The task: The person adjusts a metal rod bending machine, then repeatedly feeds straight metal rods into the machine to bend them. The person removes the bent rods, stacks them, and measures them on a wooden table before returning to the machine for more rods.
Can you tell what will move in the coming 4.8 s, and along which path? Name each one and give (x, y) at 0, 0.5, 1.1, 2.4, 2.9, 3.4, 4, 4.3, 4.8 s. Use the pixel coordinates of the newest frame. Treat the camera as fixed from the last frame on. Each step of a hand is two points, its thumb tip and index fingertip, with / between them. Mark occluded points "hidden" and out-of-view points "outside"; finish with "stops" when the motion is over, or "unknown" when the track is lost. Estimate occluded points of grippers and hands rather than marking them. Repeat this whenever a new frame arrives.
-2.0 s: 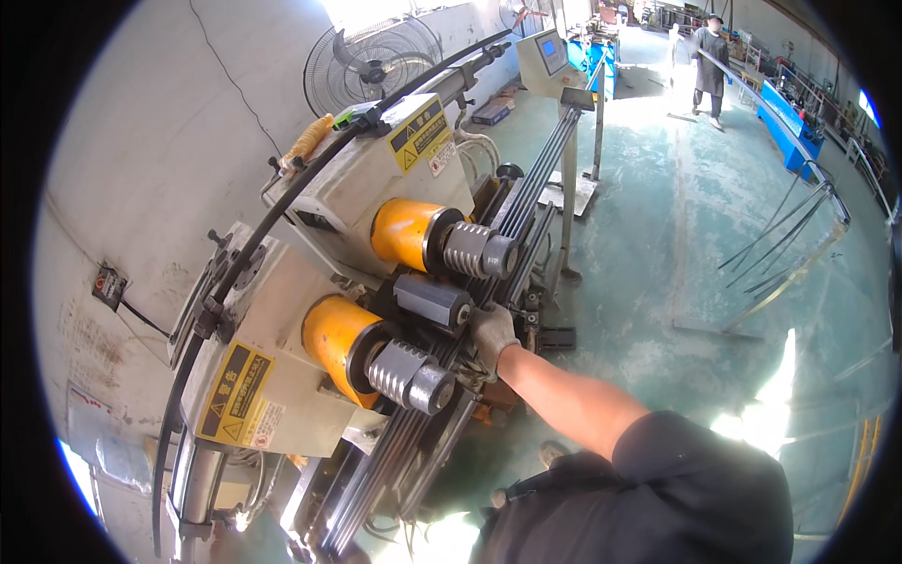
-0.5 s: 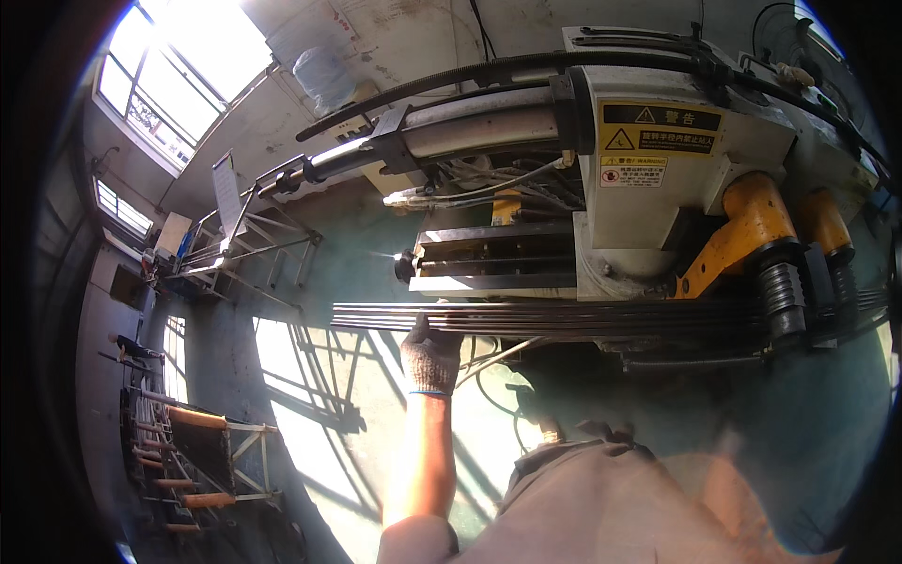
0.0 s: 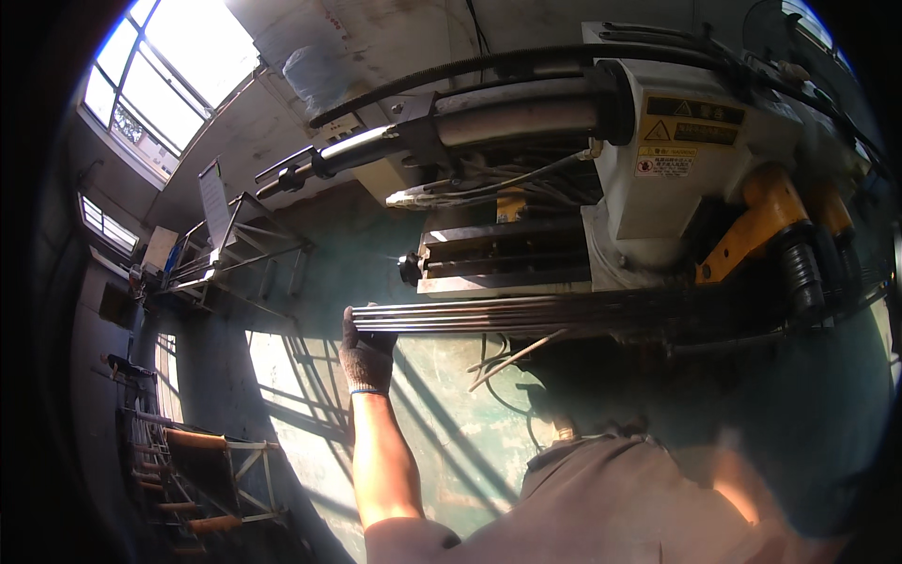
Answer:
bundle of dark metal rods: (662, 307) (730, 308) (693, 341) (747, 272) (747, 272) (735, 279) (778, 283) (782, 285) (783, 290)
left hand: (354, 319)/(362, 306) (340, 325)/(353, 311) (545, 374)/(560, 372) (533, 389)/(541, 385) (525, 295)/(531, 291) (493, 289)/(503, 282) outside unknown
right hand: (717, 421)/(715, 423) (701, 420)/(702, 419) (730, 403)/(729, 408) (770, 395)/(771, 396) (859, 275)/(863, 266) (855, 257)/(864, 249) unknown

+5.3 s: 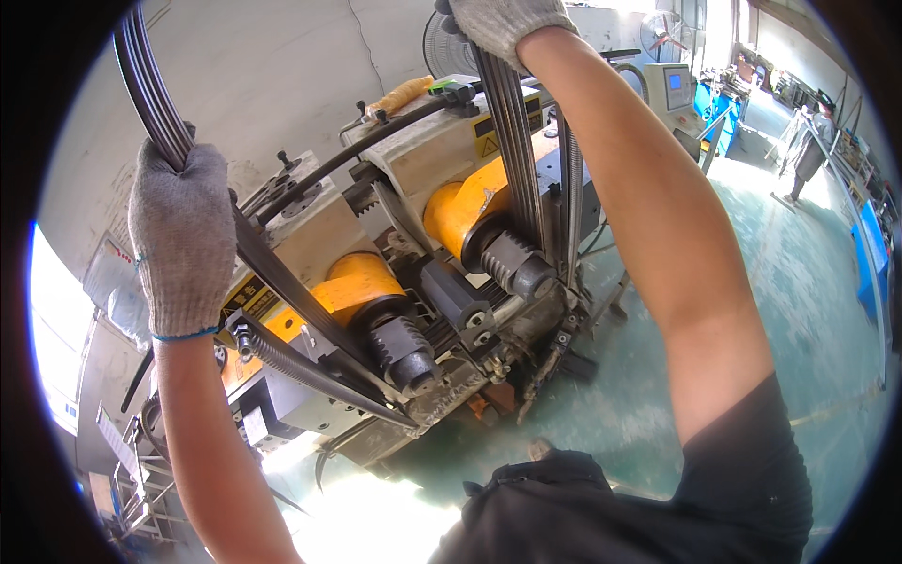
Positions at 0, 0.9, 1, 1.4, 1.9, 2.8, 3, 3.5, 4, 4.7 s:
bundle of dark metal rods: (458, 338) (452, 338) (452, 339) (461, 344) (460, 340) (476, 347) (516, 414) (502, 528) outside outside
left hand: (204, 143)/(199, 156) (196, 154)/(196, 172) (193, 169)/(186, 191) (219, 219)/(206, 222) (181, 165)/(167, 189) (143, 220)/(150, 186) (139, 382)/(126, 327) outside/(392, 561) outside unknown
right hand: (453, 2)/(454, 2) (456, 8)/(466, 3) outside (467, 1)/(482, 19) (471, 3)/(485, 19) outside/(520, 12) (554, 24)/(562, 37) (532, 461)/(531, 452) outside outside

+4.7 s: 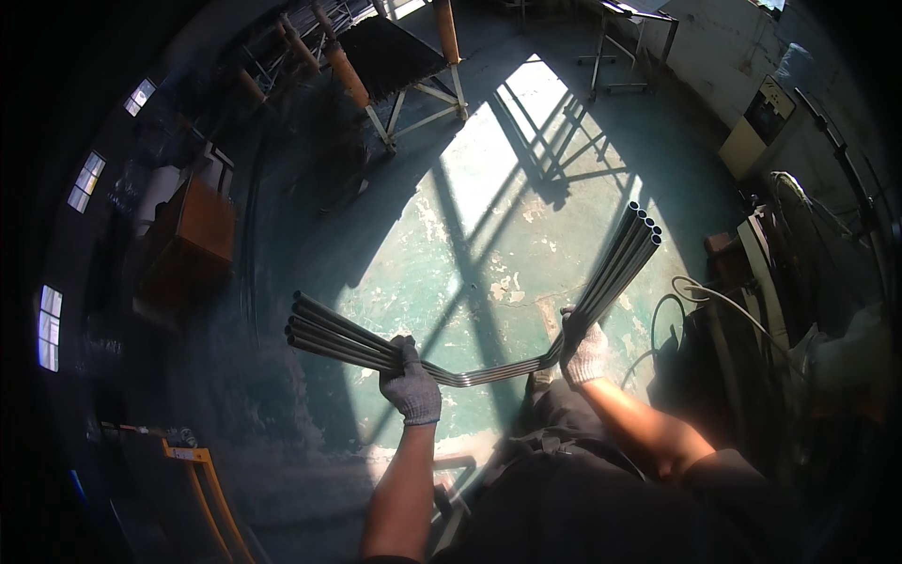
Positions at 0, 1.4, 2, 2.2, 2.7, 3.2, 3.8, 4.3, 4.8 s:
bundle of dark metal rods: (500, 372) (362, 215) (358, 215) (355, 222) (356, 222) (358, 217) (360, 214) (357, 204) (352, 199)
left hand: (408, 344)/(403, 339) (322, 241)/(322, 241) (322, 245)/(321, 243) (327, 248)/(325, 246) (327, 249)/(326, 246) (321, 245)/(322, 246) (319, 245)/(319, 245) (317, 246)/(317, 248) (313, 242)/(313, 244)
right hand: (567, 316)/(565, 313) (401, 209)/(405, 208) (400, 202)/(400, 204) (402, 206)/(403, 205) (402, 207)/(404, 207) (394, 206)/(395, 207) (393, 204)/(395, 202) (382, 190)/(389, 181) (378, 184)/(384, 177)

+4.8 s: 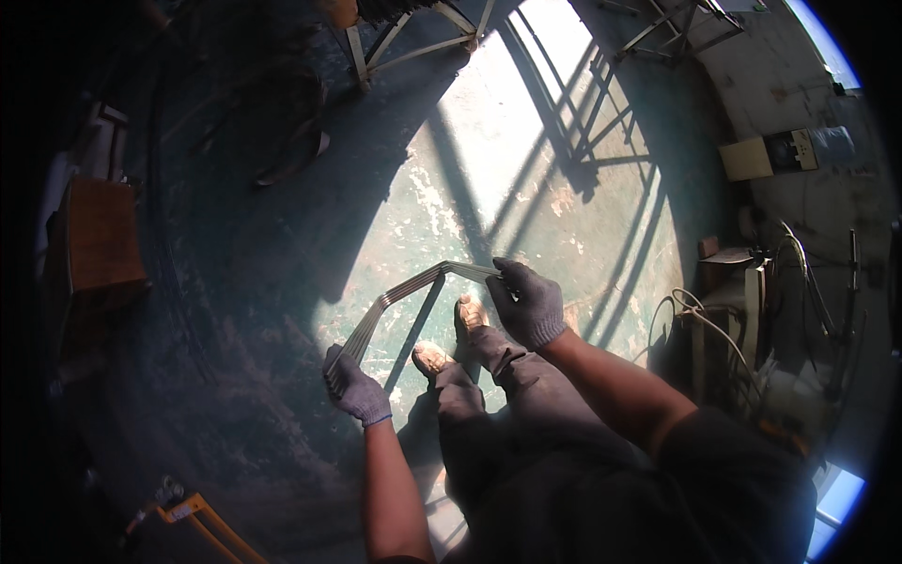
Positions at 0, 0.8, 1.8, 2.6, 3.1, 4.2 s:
single U-shaped metal rod: hidden (399, 286) (346, 266) (347, 261) (388, 275) hidden
left hand: (341, 354)/(336, 349) (345, 353)/(338, 345) (339, 374)/(339, 351) (353, 354)/(340, 348) (347, 354)/(340, 347) (338, 349)/(336, 345)
right hand: (494, 281)/(498, 262) (480, 208)/(488, 208) (349, 382)/(347, 367) (492, 255)/(486, 254) (510, 275)/(516, 280) (492, 315)/(502, 266)

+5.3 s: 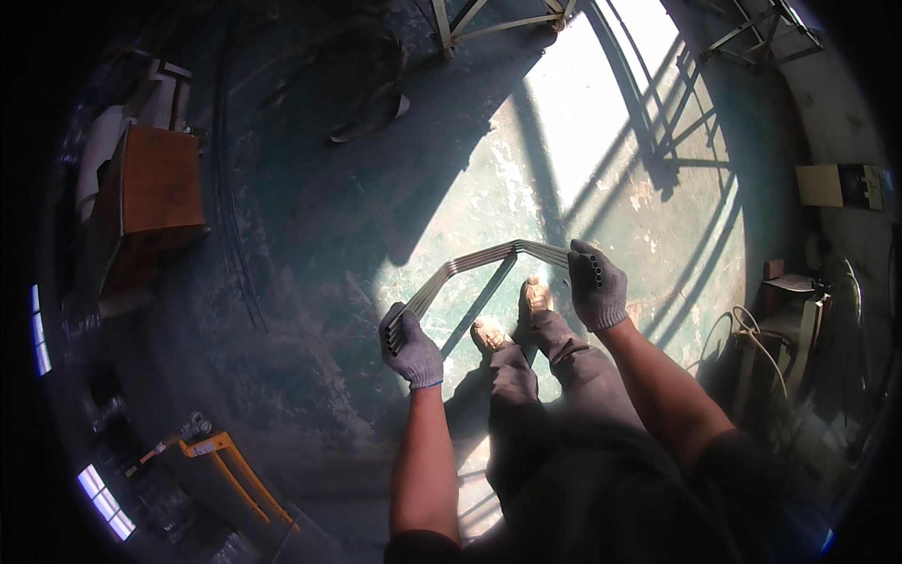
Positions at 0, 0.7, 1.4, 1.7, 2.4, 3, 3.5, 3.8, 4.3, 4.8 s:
bundle of dark metal rods: (482, 257) (540, 211) (525, 12) outside outside outside hidden hidden hidden hidden
single U-shaped metal rod: hidden hidden hidden hidden outside outside (210, 42) (189, 94) (151, 125) (128, 178)
left hand: (406, 312)/(399, 308) (411, 201)/(405, 205) (437, 6)/(427, 11) outside outside outside (166, 110)/(172, 112) (103, 176)/(105, 177) (119, 184)/(121, 188) (116, 216)/(118, 220)
right hand: (571, 256)/(573, 245) (619, 143)/(615, 144) outside outside outside outside unknown

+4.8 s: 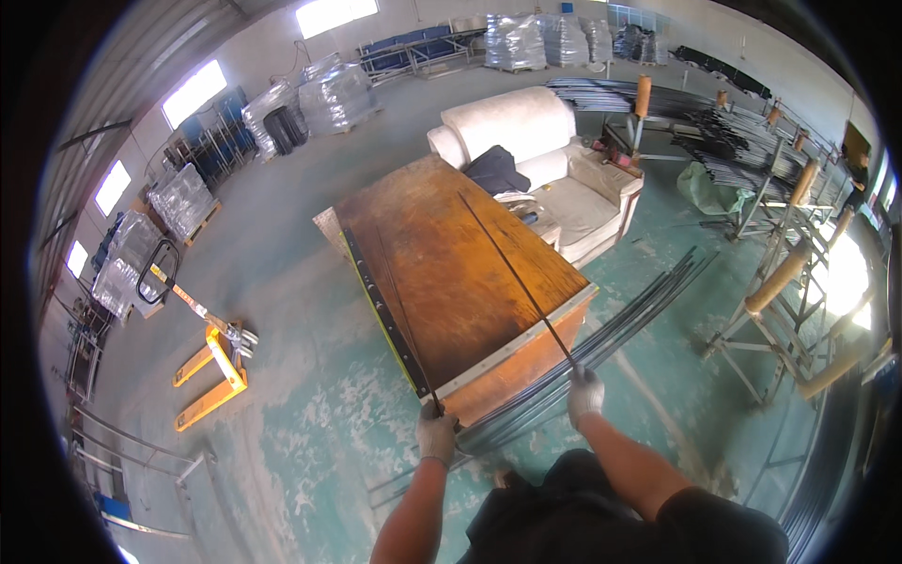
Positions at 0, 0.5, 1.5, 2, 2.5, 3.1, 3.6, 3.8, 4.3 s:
single U-shaped metal rod: (519, 434) (489, 342) (486, 361) (488, 361) (462, 337) (471, 365) (483, 357) (486, 360) (491, 365)
left hand: (452, 417)/(445, 404) (464, 371)/(459, 362) (468, 384)/(463, 380) (470, 382)/(464, 378) (443, 289)/(443, 287) (410, 359)/(403, 354) (461, 378)/(457, 373) (461, 385)/(459, 383) (463, 384)/(459, 384)
right hand: (578, 364)/(570, 375) (518, 306)/(521, 302) (518, 346)/(515, 342) (523, 329)/(528, 324) (464, 326)/(467, 320) (495, 303)/(498, 311) (518, 323)/(515, 305) (522, 332)/(522, 311) (516, 335)/(519, 331)

